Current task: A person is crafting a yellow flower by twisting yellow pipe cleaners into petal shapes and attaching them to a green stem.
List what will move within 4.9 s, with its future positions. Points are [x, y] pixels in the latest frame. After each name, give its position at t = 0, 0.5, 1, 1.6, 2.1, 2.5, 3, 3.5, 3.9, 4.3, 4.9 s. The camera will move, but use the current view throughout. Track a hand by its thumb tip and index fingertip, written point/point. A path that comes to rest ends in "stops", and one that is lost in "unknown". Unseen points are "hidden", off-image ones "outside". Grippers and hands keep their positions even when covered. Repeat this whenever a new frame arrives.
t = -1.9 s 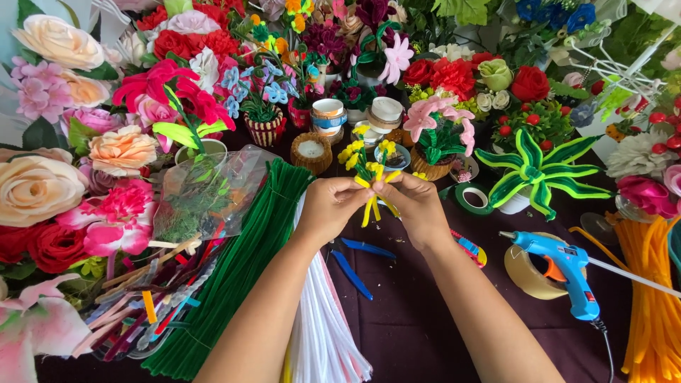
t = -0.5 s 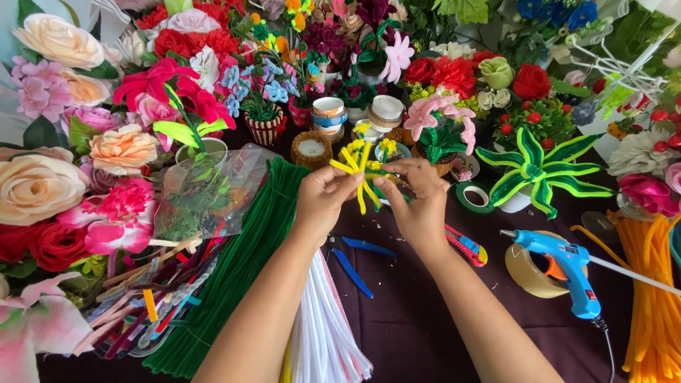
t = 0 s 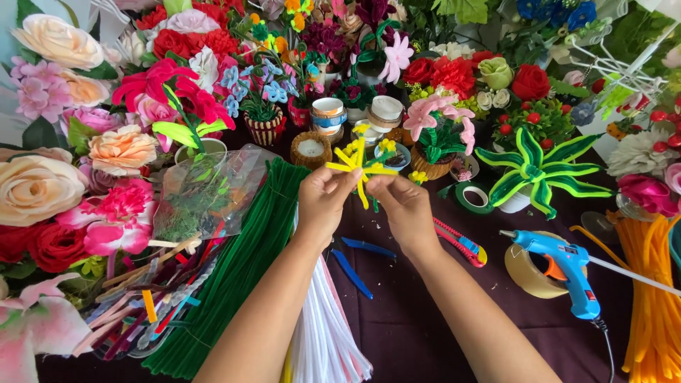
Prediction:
yellow pipe cleaner flower with green stem: [360, 172] [355, 168] [375, 186] [362, 175] [372, 185] [366, 178] [356, 172] [353, 168] [377, 195] [377, 203] [378, 192]
left hand: [361, 171]/[358, 168] [356, 171]/[353, 170] [380, 189]/[376, 191] [368, 176]/[367, 176] [379, 193]/[381, 192] [368, 181]/[367, 179] [361, 172]/[360, 168] [356, 167]/[352, 165] [381, 198]/[381, 195] [380, 207]/[383, 204] [377, 194]/[380, 192]
right hand: [368, 180]/[365, 185] [349, 206]/[350, 211] [382, 176]/[408, 148] [374, 183]/[374, 176] [372, 184]/[376, 175] [390, 170]/[395, 156] [381, 173]/[389, 172] [362, 187]/[367, 190] [397, 173]/[384, 177] [396, 192]/[384, 200] [385, 195]/[387, 198]

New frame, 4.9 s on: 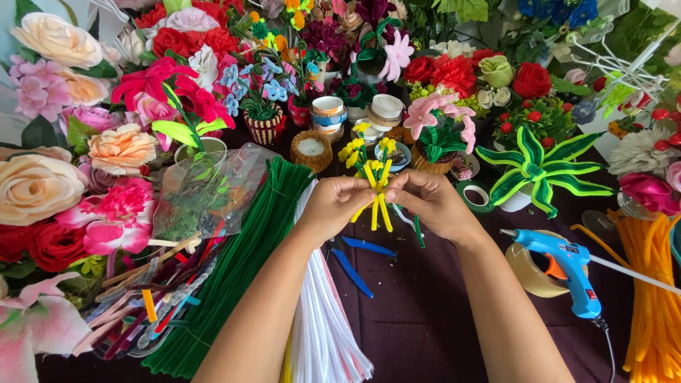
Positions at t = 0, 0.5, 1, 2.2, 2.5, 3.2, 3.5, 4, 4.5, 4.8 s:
right hand: [386, 195]/[387, 197] [382, 198]/[385, 199] [387, 193]/[387, 181] [383, 183]/[384, 181] [384, 185]/[384, 182] [381, 184]/[384, 175] [388, 188]/[379, 192] [386, 191]/[381, 193] [384, 177]/[381, 183] [383, 179]/[383, 183]

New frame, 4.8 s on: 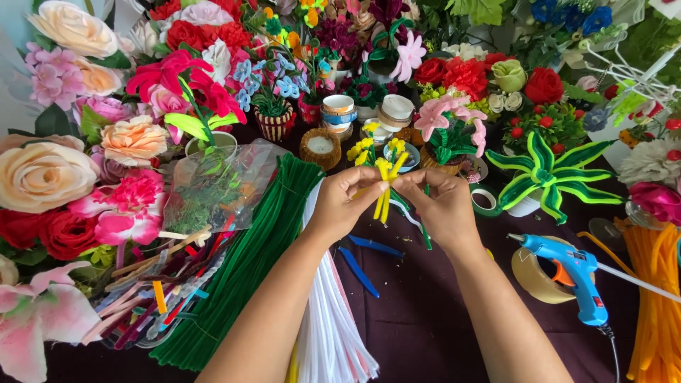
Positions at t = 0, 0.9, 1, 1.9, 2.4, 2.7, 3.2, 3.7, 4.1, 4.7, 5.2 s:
yellow pipe cleaner flower with green stem: [386, 183] [374, 175] [374, 176] [376, 183] [381, 182] stops
left hand: [386, 186]/[389, 181] [371, 176]/[374, 173] [376, 177]/[377, 175] [378, 182]/[381, 183] [381, 182]/[385, 181] [380, 181]/[387, 178] [389, 190]/[393, 183] [387, 185]/[391, 183] [386, 183]/[388, 181] [386, 184]/[389, 183] [387, 187]/[387, 189]
right hand: [395, 179]/[394, 183] [398, 185]/[382, 183] [395, 196]/[382, 187] [389, 203]/[377, 199] [392, 201]/[383, 196] [393, 195]/[393, 192] [395, 192]/[396, 190] [395, 188]/[400, 181] [394, 186]/[396, 182] [397, 181]/[395, 178] [398, 174]/[392, 184]

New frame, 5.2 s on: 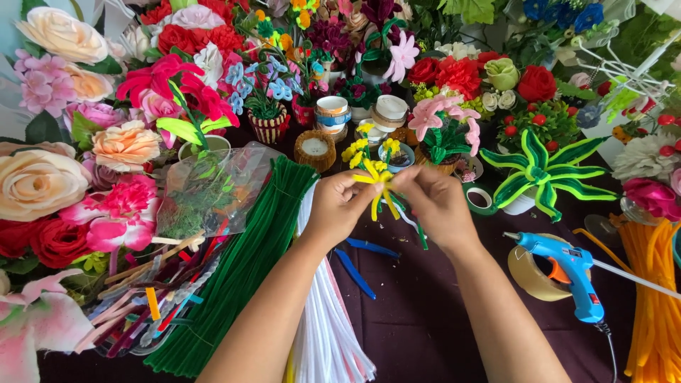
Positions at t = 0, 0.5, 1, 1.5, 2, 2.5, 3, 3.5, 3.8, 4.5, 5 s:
yellow pipe cleaner flower with green stem: [380, 182] [380, 179] [379, 180] [376, 181] [381, 188] [378, 178] [381, 178] [373, 178] [364, 169] [372, 173] [379, 176]
left hand: [382, 187]/[382, 189] [384, 184]/[385, 181] [384, 183]/[384, 183] [375, 186]/[374, 187] [387, 194]/[386, 194] [380, 183]/[379, 185] [381, 180]/[381, 180] [376, 180]/[374, 172] [367, 169]/[366, 164] [379, 174]/[376, 172] [379, 172]/[381, 172]
right hand: [392, 174]/[387, 184] [382, 187]/[376, 182] [389, 179]/[390, 186] [399, 180]/[390, 180] [395, 188]/[390, 195] [391, 177]/[386, 184] [395, 174]/[390, 189] [390, 173]/[394, 171] [379, 185]/[382, 183] [398, 179]/[386, 169] [387, 195]/[388, 186]

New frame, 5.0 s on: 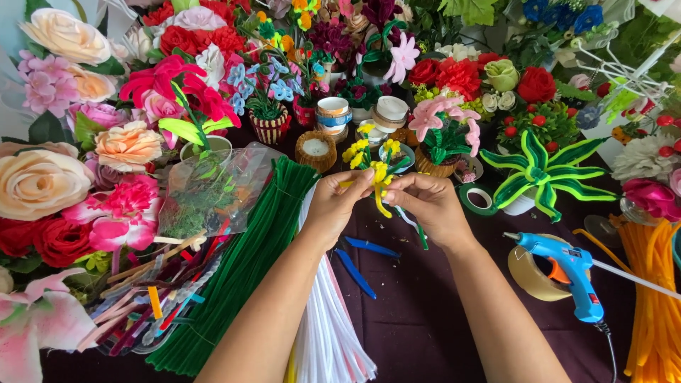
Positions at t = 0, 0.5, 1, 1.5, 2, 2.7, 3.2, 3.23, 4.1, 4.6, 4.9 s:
left hand: [378, 173]/[380, 174] [378, 177]/[383, 174] [381, 184]/[384, 178] [381, 185]/[383, 180] [390, 187]/[389, 185] [377, 181]/[374, 180] [381, 192]/[382, 190] [382, 191]/[382, 189] [376, 181]/[376, 175] [382, 190]/[383, 181] [373, 180]/[373, 173]
right hand: [386, 196]/[387, 188] [384, 186]/[388, 184] [386, 189]/[390, 185] [387, 185]/[391, 181] [389, 186]/[390, 184] [393, 180]/[387, 166] [390, 187]/[387, 191] [389, 186]/[389, 192] [386, 173]/[384, 187] [392, 178]/[391, 190] [379, 177]/[379, 176]

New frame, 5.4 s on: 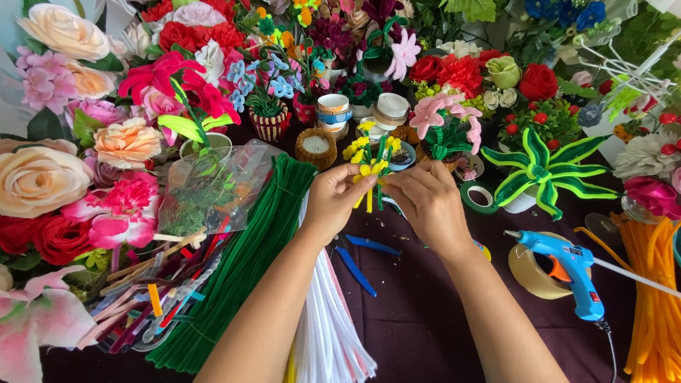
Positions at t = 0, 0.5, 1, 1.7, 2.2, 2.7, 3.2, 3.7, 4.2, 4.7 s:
yellow pipe cleaner flower with green stem: [371, 172] [373, 173] [379, 185] [374, 170] [379, 177] [381, 180] [382, 179] [384, 180] [379, 176] [383, 180]
left hand: [376, 179]/[374, 173] [376, 176]/[376, 172] [385, 190]/[385, 186] [369, 173]/[367, 171] [379, 183]/[378, 181] [378, 175]/[382, 172] [386, 182]/[388, 175] [391, 187]/[392, 178] [386, 182]/[386, 176] [386, 181]/[388, 177]
right hand: [385, 181]/[385, 178] [387, 180]/[384, 180] [394, 177]/[393, 181] [421, 174]/[396, 161] [390, 195]/[380, 193] [383, 191]/[386, 186] [388, 187]/[390, 181] [387, 184]/[390, 177] [389, 181]/[387, 176] [393, 183]/[393, 189]

